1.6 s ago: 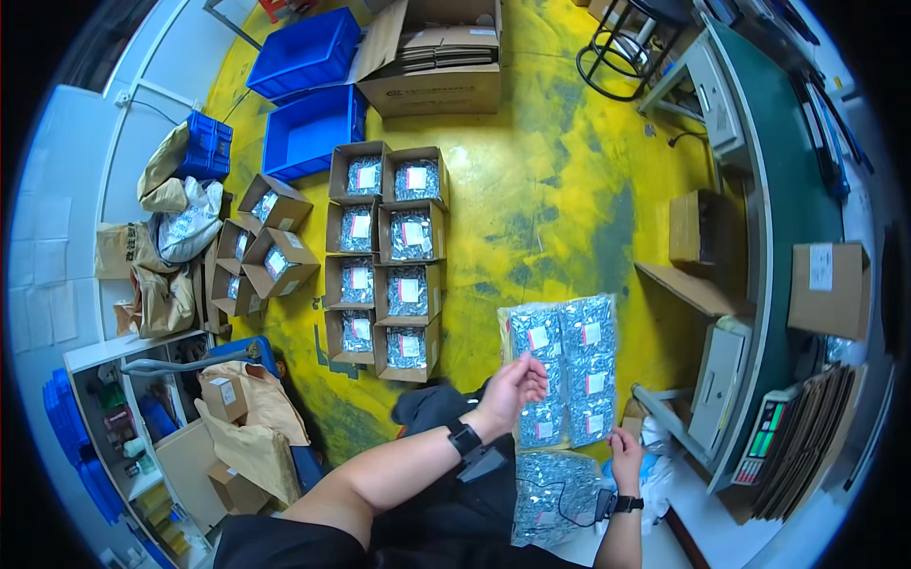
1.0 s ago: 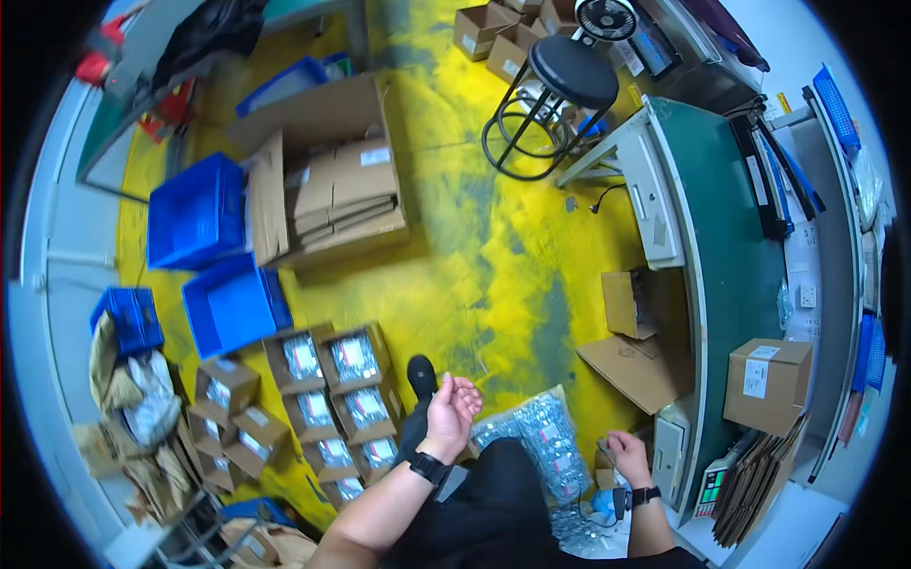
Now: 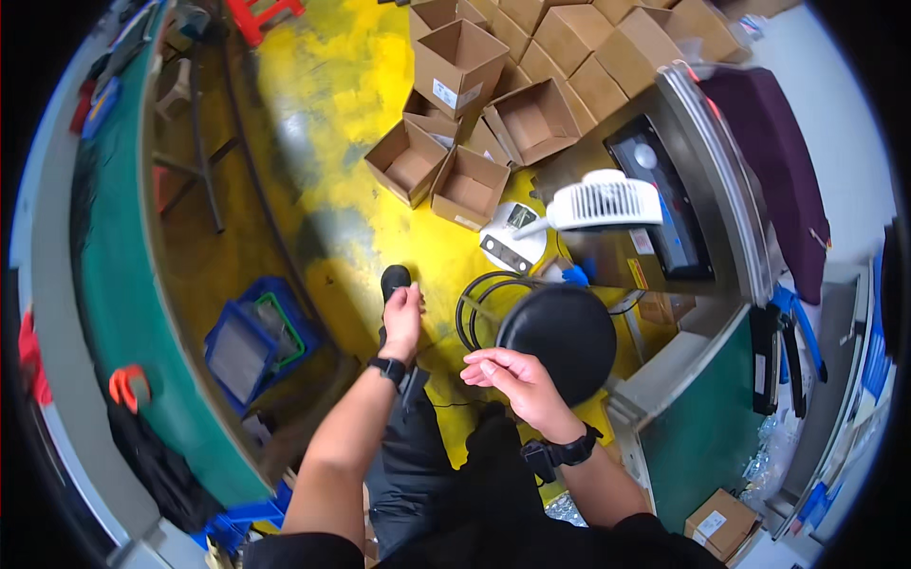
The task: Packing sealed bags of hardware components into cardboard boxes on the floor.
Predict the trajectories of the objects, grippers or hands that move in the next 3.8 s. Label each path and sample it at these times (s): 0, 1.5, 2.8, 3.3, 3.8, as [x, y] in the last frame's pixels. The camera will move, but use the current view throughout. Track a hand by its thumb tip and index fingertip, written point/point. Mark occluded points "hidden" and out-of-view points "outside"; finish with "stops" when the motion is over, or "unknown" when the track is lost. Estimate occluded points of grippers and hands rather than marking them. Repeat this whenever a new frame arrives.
open cardboard box 1: [406, 161] [381, 189] [434, 235] [507, 401] [589, 458]
open cardboard box 2: [470, 188] [469, 245] [436, 350] [519, 467] [593, 473]
open cardboard box 3: [458, 65] [458, 65] [431, 20] [446, 32] [428, 104]
left hand: [413, 288]/[422, 299] [399, 37]/[392, 41] outside outside [417, 36]/[417, 33]
right hand: [487, 367]/[469, 364] [425, 228]/[426, 238] [407, 291]/[402, 298] [493, 432]/[490, 433] [483, 402]/[481, 400]

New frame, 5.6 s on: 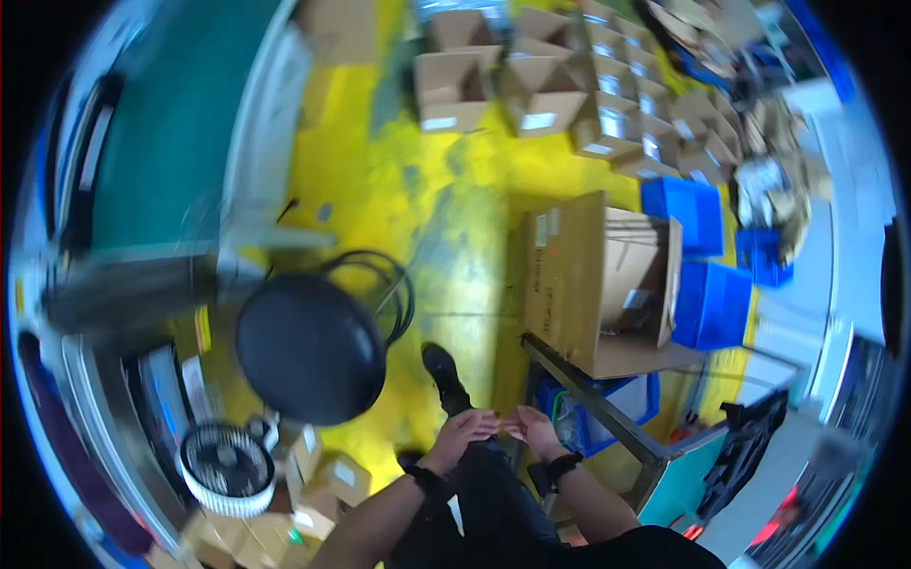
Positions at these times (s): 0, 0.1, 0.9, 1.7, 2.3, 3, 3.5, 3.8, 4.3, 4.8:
open cardboard box 5: [302, 455] [298, 456] [284, 458] [434, 427] [371, 406] [423, 464] outside [511, 563] [738, 332] [797, 242]
open cardboard box 6: [337, 486] [337, 486] [337, 486] [337, 486] [339, 488] [345, 522] [357, 547] outside outside outside
open cardboard box 7: hidden hidden hidden [307, 403] [307, 403] [353, 410] [370, 479] [499, 451] hidden [846, 196]
open cardboard box 8: [302, 501] [302, 501] [302, 501] [328, 485] [311, 510] [318, 550] [303, 555] [291, 559] [123, 532] hidden
left hand: [481, 409]/[493, 406] [462, 461]/[474, 459] [388, 490]/[397, 486] [334, 495]/[333, 502] [364, 480]/[360, 481] [373, 521]/[376, 522] [325, 562]/[330, 556] outside outside outside
right hand: [524, 408]/[513, 412] [532, 409]/[524, 413] [308, 462]/[297, 448] [449, 471]/[451, 467] [403, 418]/[386, 418] [406, 429]/[399, 423] [446, 519]/[425, 511] [565, 512]/[553, 502] [833, 296]/[834, 289] [825, 270]/[824, 262]

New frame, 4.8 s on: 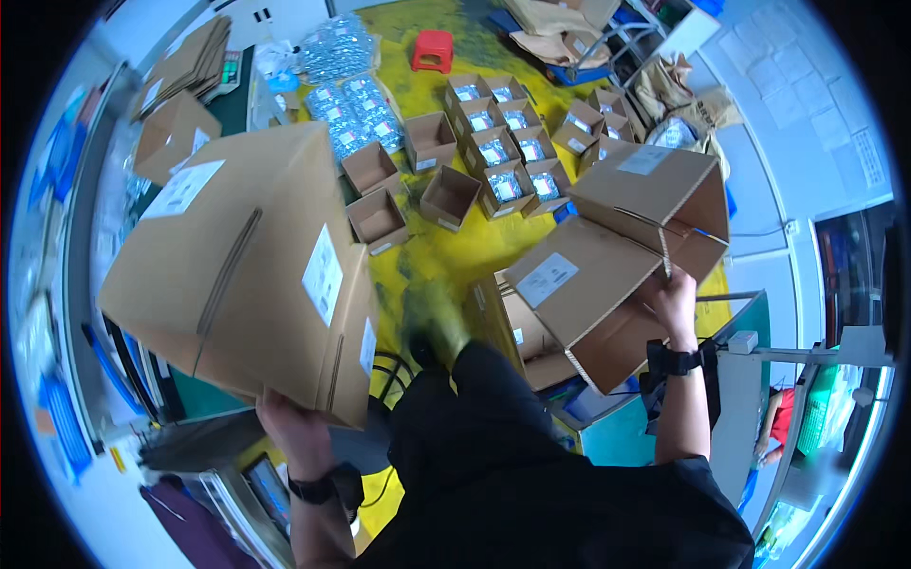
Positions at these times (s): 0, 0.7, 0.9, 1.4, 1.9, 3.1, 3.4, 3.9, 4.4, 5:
open cardboard box 5: [587, 302] [581, 230] [592, 217] [575, 152] [546, 21] outside outside [397, 26] [381, 44] [399, 48]
open cardboard box 6: [352, 339] [325, 33] [362, 2] [407, 4] outside [539, 35] [561, 26] [525, 8] [493, 28] [533, 67]
open cardboard box 7: [655, 202] [639, 150] [652, 150] [633, 106] outside outside [345, 5] [370, 55] [365, 88] [387, 95]
open cardboard box 8: [228, 259] outside outside outside outside [554, 65] [586, 46] [559, 27] [522, 44] [557, 86]
left hand: [288, 379]/[292, 367] [233, 31]/[244, 26] outside outside outside [562, 47]/[557, 50] [577, 37]/[574, 41] [543, 18]/[541, 21] [507, 35]/[504, 35] [544, 78]/[541, 79]
right hand: [654, 276]/[654, 268] [636, 186]/[639, 191] [641, 181]/[644, 185] [622, 115]/[623, 117] outside outside outside [379, 12]/[379, 18] [367, 38]/[371, 43] [392, 42]/[395, 51]

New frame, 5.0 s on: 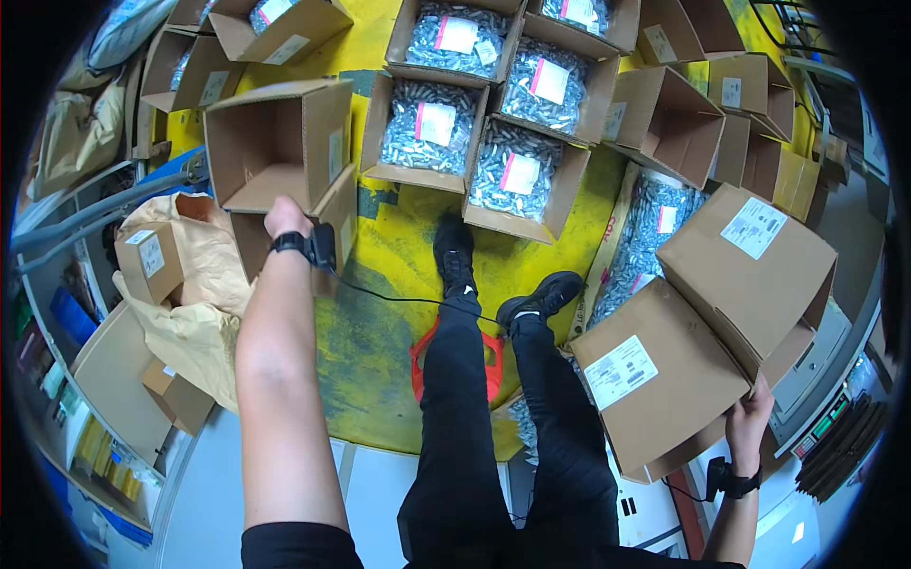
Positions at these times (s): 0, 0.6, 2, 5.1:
open cardboard box 5: [659, 377] [659, 356] [745, 172] [745, 172]
open cardboard box 6: [296, 235] [289, 194] stops
open cardboard box 8: [279, 145] [298, 83] stops
left hand: [284, 199]/[292, 202] [393, 243]/[399, 242] [459, 228]/[480, 234] unknown
right hand: [734, 388]/[738, 363] [737, 371]/[740, 344] [681, 372]/[680, 363] [531, 434]/[540, 414]

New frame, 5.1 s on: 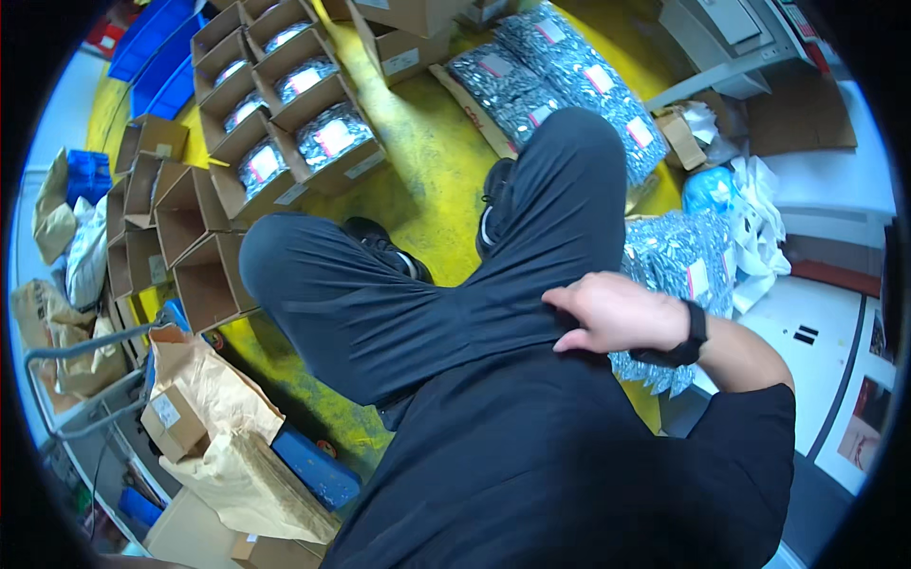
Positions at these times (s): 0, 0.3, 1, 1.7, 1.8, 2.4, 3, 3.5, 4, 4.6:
open cardboard box 6: [216, 280] [216, 280] [234, 302] [216, 89] [329, 53] [421, 135] [393, 133] [423, 104] stops
clear labelled bag of metal parts 1: [595, 81] [595, 81] [595, 81] [595, 81] [595, 81] [595, 81] [595, 81] [591, 94] [592, 92] [573, 70]
right hand: [566, 337]/[553, 306] [539, 367]/[535, 353] [647, 321]/[651, 320] [654, 212]/[653, 214] [659, 198]/[653, 201] [617, 125]/[607, 132] [563, 130]/[563, 128] [599, 85]/[611, 84] [596, 88]/[600, 83] [611, 62]/[606, 51]

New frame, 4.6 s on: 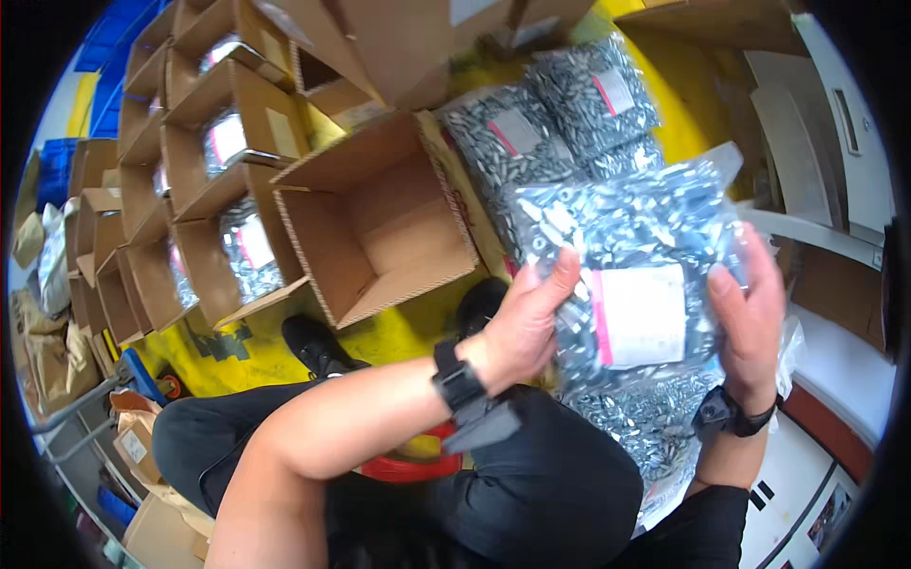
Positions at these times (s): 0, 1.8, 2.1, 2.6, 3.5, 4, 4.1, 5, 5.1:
clear labelled bag of metal parts 1: [636, 284] [395, 206] [395, 206] [395, 206] [395, 206] [395, 206] [395, 206] hidden hidden
clear labelled bag of metal parts 2: [682, 272] [682, 272] [663, 266] [670, 254] [554, 273] [592, 289] [580, 276] [391, 201] [396, 205]
left hand: [566, 244]/[595, 229] [396, 168]/[403, 176] [501, 277]/[506, 281] [607, 237]/[598, 244] [526, 260]/[527, 256] [552, 280]/[557, 258] [540, 269]/[548, 241] [393, 227]/[383, 210] [407, 234]/[398, 215]
right hand: [709, 270]/[708, 219] [625, 265]/[630, 258] [691, 280]/[687, 292] [659, 287]/[644, 290] [571, 279]/[574, 276] [631, 310]/[630, 287] [635, 308]/[634, 276] [441, 225]/[435, 213] [441, 239]/[437, 232]

